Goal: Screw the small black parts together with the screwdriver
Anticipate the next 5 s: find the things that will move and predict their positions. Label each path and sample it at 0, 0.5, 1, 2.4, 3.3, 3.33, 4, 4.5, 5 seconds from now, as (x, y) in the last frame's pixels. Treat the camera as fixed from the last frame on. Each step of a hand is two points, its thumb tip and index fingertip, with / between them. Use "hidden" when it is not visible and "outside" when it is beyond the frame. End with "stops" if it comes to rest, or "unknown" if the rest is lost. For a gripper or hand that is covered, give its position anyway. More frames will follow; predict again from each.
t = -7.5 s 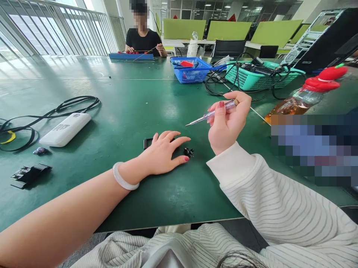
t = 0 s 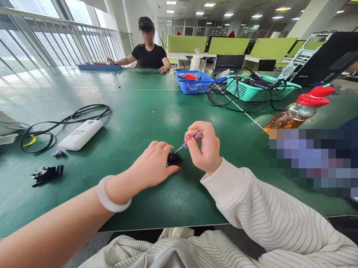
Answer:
clear-handled screwdriver: (189, 141) (195, 137) (193, 136) (193, 136) (192, 140) (191, 141) (197, 138) (196, 137) (193, 137)
left hand: (177, 168)/(173, 152) (179, 165)/(180, 155) (180, 165)/(180, 154) (181, 165)/(181, 153) (181, 167)/(183, 156) stops
right hand: (189, 137)/(189, 132) (195, 131)/(196, 121) (194, 127)/(196, 119) (194, 123)/(198, 122) (191, 131)/(195, 128) (190, 131)/(194, 128) (195, 127)/(197, 119) (193, 128)/(195, 120) (193, 123)/(198, 122)

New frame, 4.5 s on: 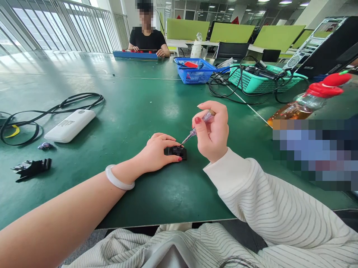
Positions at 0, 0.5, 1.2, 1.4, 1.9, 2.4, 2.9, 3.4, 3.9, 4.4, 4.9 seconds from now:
clear-handled screwdriver: (197, 127) (193, 128) (184, 137) (197, 126) (195, 126) (190, 130) (189, 135) (196, 128) (192, 130) (193, 132) (200, 126)
right hand: (195, 116)/(197, 108) (193, 113)/(199, 112) (187, 120)/(191, 120) (198, 112)/(202, 109) (196, 110)/(202, 108) (191, 116)/(197, 115) (187, 123)/(195, 121) (195, 112)/(199, 109) (191, 116)/(195, 113) (193, 118)/(199, 115) (198, 108)/(202, 106)

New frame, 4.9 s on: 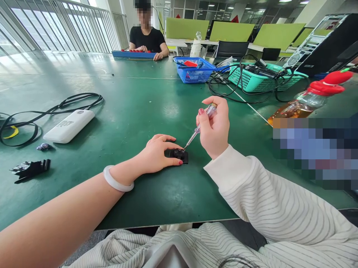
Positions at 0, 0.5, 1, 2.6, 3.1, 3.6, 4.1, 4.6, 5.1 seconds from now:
clear-handled screwdriver: (200, 126) (197, 128) (198, 130) (195, 138) (195, 135) (193, 132) (197, 128) stops
right hand: (198, 108)/(202, 105) (197, 111)/(200, 107) (198, 113)/(202, 109) (191, 132)/(189, 126) (192, 129)/(188, 122) (187, 124)/(187, 114) (197, 114)/(197, 106) (193, 116)/(193, 109) (195, 112)/(196, 109)

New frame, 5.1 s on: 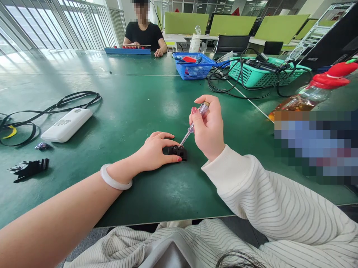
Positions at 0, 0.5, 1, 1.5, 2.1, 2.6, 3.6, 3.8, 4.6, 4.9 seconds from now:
clear-handled screwdriver: (194, 124) (197, 123) (196, 124) (193, 125) (198, 122) (192, 125) (194, 124) (193, 125) (193, 135) (195, 129)
right hand: (192, 108)/(194, 105) (199, 105)/(201, 102) (195, 110)/(195, 104) (193, 109)/(193, 105) (202, 106)/(202, 101) (189, 110)/(191, 106) (192, 110)/(194, 104) (190, 114)/(191, 106) (186, 128)/(184, 126) (191, 122)/(189, 115)

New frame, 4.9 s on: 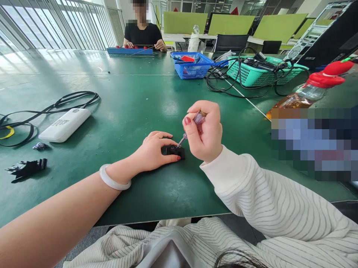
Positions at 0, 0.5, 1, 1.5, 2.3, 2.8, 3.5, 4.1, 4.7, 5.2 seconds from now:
clear-handled screwdriver: (191, 128) (179, 137) (190, 131) (187, 134) (192, 129) (191, 125) (193, 128) (192, 131) (187, 128) (191, 125)
right hand: (187, 121)/(185, 114) (174, 133)/(171, 127) (186, 125)/(185, 118) (180, 127)/(179, 124) (188, 122)/(184, 119) (189, 118)/(187, 110) (193, 118)/(194, 110) (190, 124)/(188, 119) (182, 123)/(179, 116) (188, 117)/(186, 109)

